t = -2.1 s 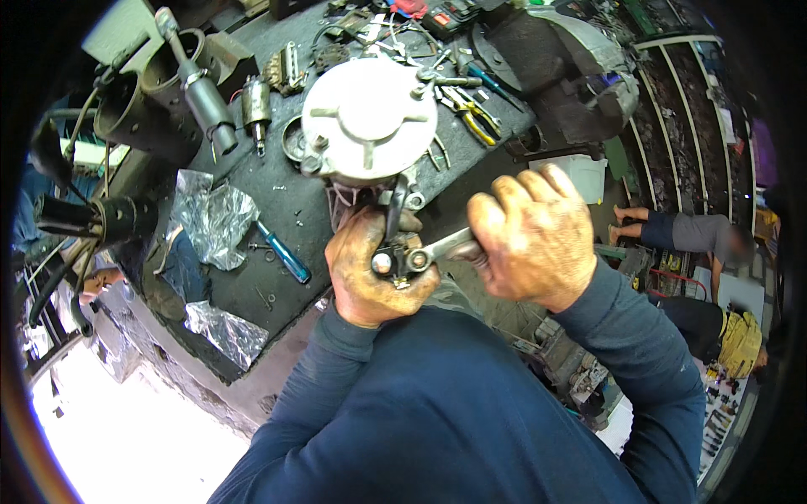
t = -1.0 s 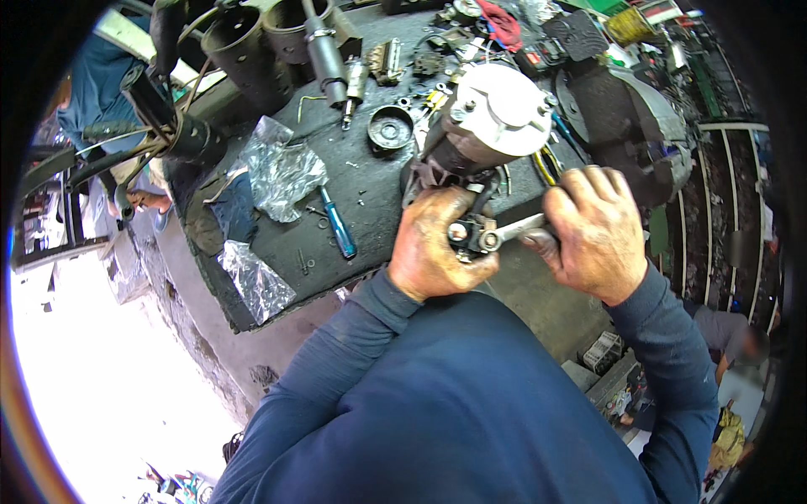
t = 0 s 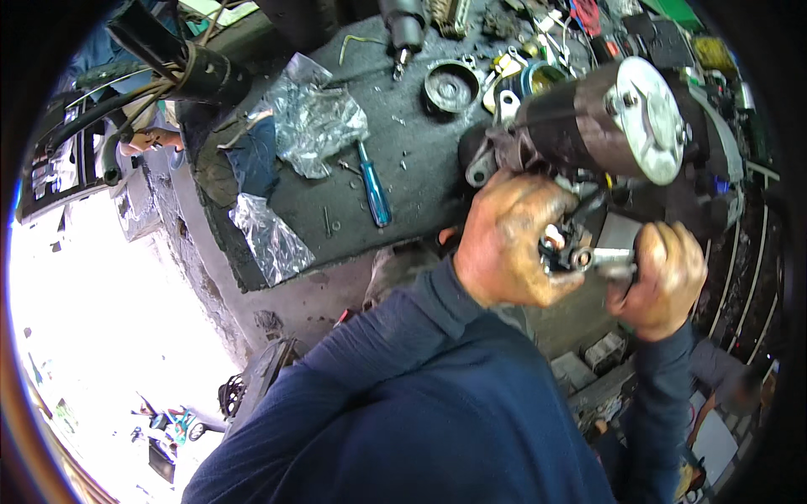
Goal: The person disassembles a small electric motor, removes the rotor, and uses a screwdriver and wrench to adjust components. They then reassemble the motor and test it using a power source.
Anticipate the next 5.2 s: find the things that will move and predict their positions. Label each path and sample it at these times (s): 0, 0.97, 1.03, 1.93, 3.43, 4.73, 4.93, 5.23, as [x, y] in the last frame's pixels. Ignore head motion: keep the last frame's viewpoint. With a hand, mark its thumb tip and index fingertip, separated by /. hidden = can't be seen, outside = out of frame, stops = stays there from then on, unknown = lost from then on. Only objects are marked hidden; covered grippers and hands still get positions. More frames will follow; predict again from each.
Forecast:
starter motor: [580, 132] [584, 126] [590, 126] [555, 133] [498, 111] [701, 166] [697, 156] [704, 154]
silver combination wrench: [615, 257] [551, 256] [549, 256] [546, 296] [646, 157] hidden hidden hidden
left hand: [564, 255]/[565, 205] [576, 248]/[560, 212] [569, 243]/[553, 209] [557, 241]/[512, 207] [446, 192]/[400, 154] [658, 216]/[675, 135] [675, 208]/[710, 125] [688, 198]/[710, 127]
right hand: [600, 256]/[641, 233] [588, 285]/[600, 303] [586, 285]/[602, 300] [655, 256]/[625, 255] [577, 189]/[588, 48] [717, 202]/[710, 179] [671, 261]/[630, 241] [617, 259]/[609, 252]

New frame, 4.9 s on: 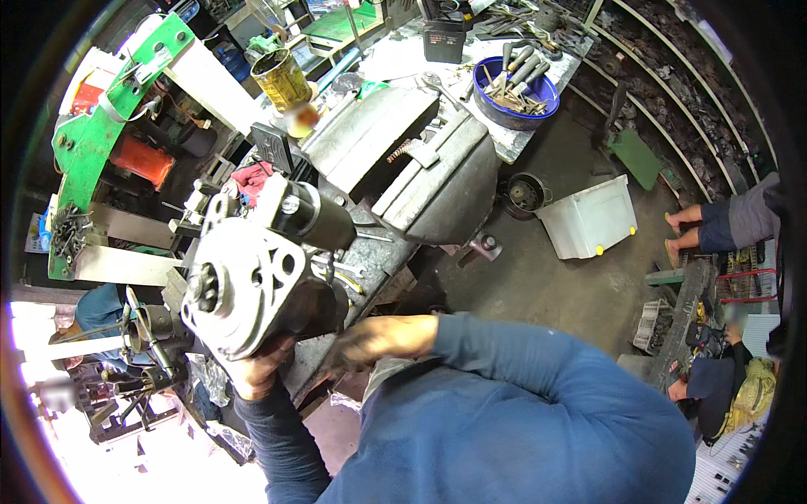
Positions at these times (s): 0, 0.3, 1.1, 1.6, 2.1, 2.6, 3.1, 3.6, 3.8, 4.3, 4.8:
starter motor: [262, 280] [281, 251] [286, 237] [288, 224] [302, 219] [308, 219] [331, 210] [332, 206] [332, 210] [336, 204] [345, 199]
steel vise handle: [477, 251] [477, 251] [537, 187] [515, 219] [518, 202] [555, 177] [528, 190] [469, 272] [448, 297] [487, 247] [456, 292]
left hand: [295, 330]/[218, 275] [297, 307]/[248, 241] [282, 298]/[264, 214] [290, 283]/[273, 209] [297, 272]/[286, 196] [322, 266]/[296, 189] [352, 253]/[318, 173] [351, 254]/[309, 172] [353, 254]/[317, 175] [354, 250]/[328, 178] [364, 245]/[337, 174]
right hand: [343, 361]/[330, 363] [472, 316]/[475, 309] [515, 233]/[505, 211] [519, 252]/[500, 215] [526, 260]/[507, 215] [545, 205]/[551, 156] [525, 205]/[551, 166] [488, 267]/[480, 253] [431, 329]/[412, 308] [507, 243]/[491, 222] [425, 313]/[419, 309]

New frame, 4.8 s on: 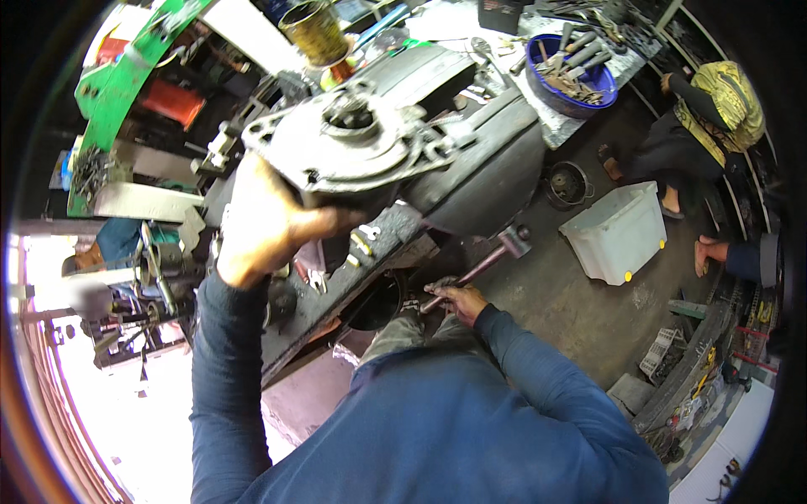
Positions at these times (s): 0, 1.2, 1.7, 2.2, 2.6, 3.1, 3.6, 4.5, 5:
large blue screwdriver with metal cap: hidden hidden hidden [419, 302] [574, 271] outside [432, 6] [426, 16] [418, 3]
steel vise handle: [472, 272] [447, 288] [463, 276] stops
left hand: [359, 215]/[343, 133] [378, 196]/[344, 127] [391, 256]/[289, 216] [423, 325]/[430, 295] [567, 295]/[558, 227] [353, 19]/[341, 16] [422, 60]/[411, 55] [436, 55]/[434, 51] [436, 50]/[430, 52]
right hand: [436, 287]/[431, 282] [437, 268]/[440, 251] [376, 199]/[380, 188] [461, 344]/[460, 326] unknown

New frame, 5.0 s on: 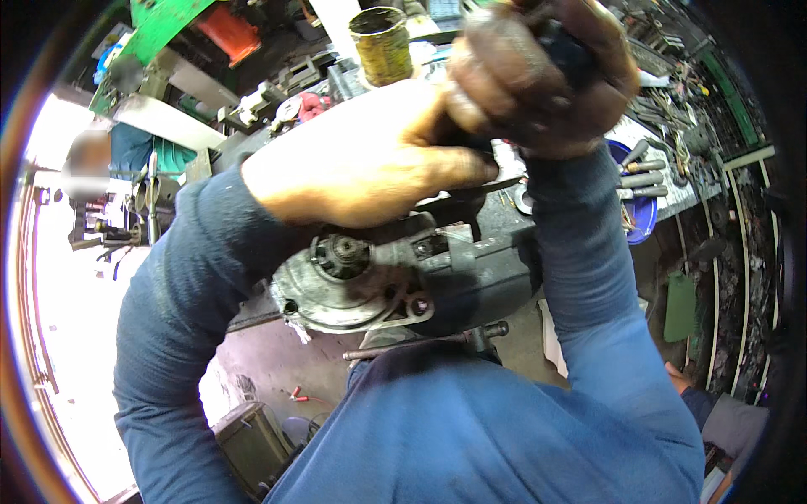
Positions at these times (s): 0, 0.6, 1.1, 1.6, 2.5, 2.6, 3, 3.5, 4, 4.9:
large blue screwdriver with metal cap: [485, 139] [263, 279] [230, 306] [230, 301] [256, 273] [259, 275] [287, 307] [318, 365] [394, 346] [484, 412]
gray sandpaper strip: hidden hidden hidden hidden [284, 267] [280, 277] [297, 314] [364, 374] [405, 400] [481, 403]
left hand: [480, 180]/[478, 164] [125, 207]/[136, 190] [239, 319]/[234, 324] [236, 313]/[230, 318] [238, 266]/[259, 295] [245, 266]/[259, 298] [272, 307]/[299, 313] [293, 364]/[345, 367] [394, 372]/[382, 335] [456, 411]/[459, 390]
right hand: outside [532, 479]/[480, 469] [294, 296]/[298, 277] [326, 230]/[333, 213] [286, 256]/[286, 250] [283, 270]/[282, 263] [308, 325]/[289, 315] [405, 392]/[376, 380] [417, 455]/[408, 445] [503, 443]/[499, 377]

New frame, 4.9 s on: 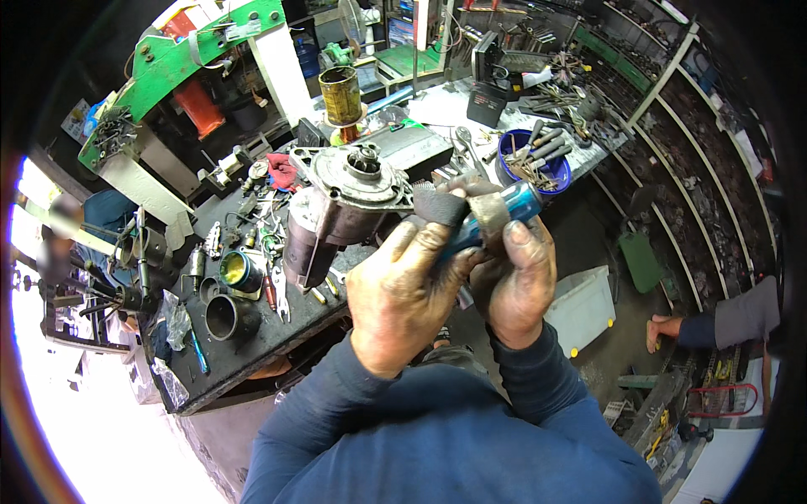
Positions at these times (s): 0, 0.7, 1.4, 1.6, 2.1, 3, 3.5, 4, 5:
large blue screwdriver with metal cap: [485, 220] [523, 121] [429, 100] [429, 98] [421, 98] [407, 94] [429, 97] [451, 114] [443, 117]
gray sandpaper strip: [479, 212] [532, 142] [442, 93] [445, 90] [458, 77] [498, 110] [447, 84] [481, 104] [461, 116]
left hand: [469, 255]/[460, 200] [495, 226]/[520, 170] [310, 141]/[298, 134] [329, 140]/[313, 132] [420, 115]/[417, 119] [433, 130]/[440, 128] [435, 125]/[435, 128] [452, 146]/[446, 142] [441, 159]/[440, 140]
right hand: [510, 228]/[479, 187] [574, 67]/[536, 113] [448, 31]/[436, 54] [441, 29]/[430, 58] [437, 22]/[385, 21] [491, 60]/[466, 56] [438, 26]/[417, 27] [458, 44]/[428, 41] [498, 69]/[460, 62]

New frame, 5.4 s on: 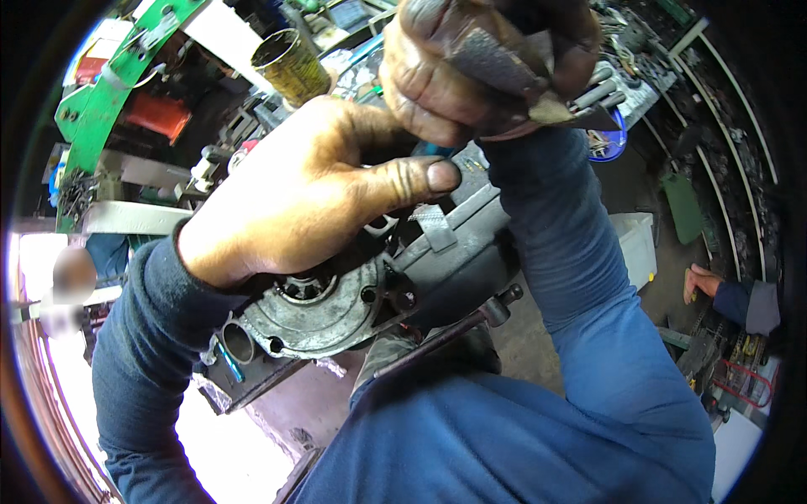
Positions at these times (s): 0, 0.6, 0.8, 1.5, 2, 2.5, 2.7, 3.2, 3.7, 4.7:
large blue screwdriver with metal cap: [435, 147] [439, 171] [367, 235] [288, 312] [271, 329] [280, 200] [276, 218] [276, 218] [276, 218] hidden
gray sandpaper strip: [517, 76] [568, 178] [461, 208] [285, 304] [263, 317] hidden hidden hidden hidden hidden
left hand: [459, 185]/[446, 178] [456, 228]/[462, 199] [445, 225]/[451, 197] [106, 316]/[106, 278] [275, 324]/[283, 321] [301, 206]/[284, 205] [297, 290]/[291, 273] [242, 357]/[235, 362] [252, 373]/[245, 373] [194, 344]/[181, 344]
right hand: outside [560, 8]/[500, 4] [532, 12]/[497, 14] unknown

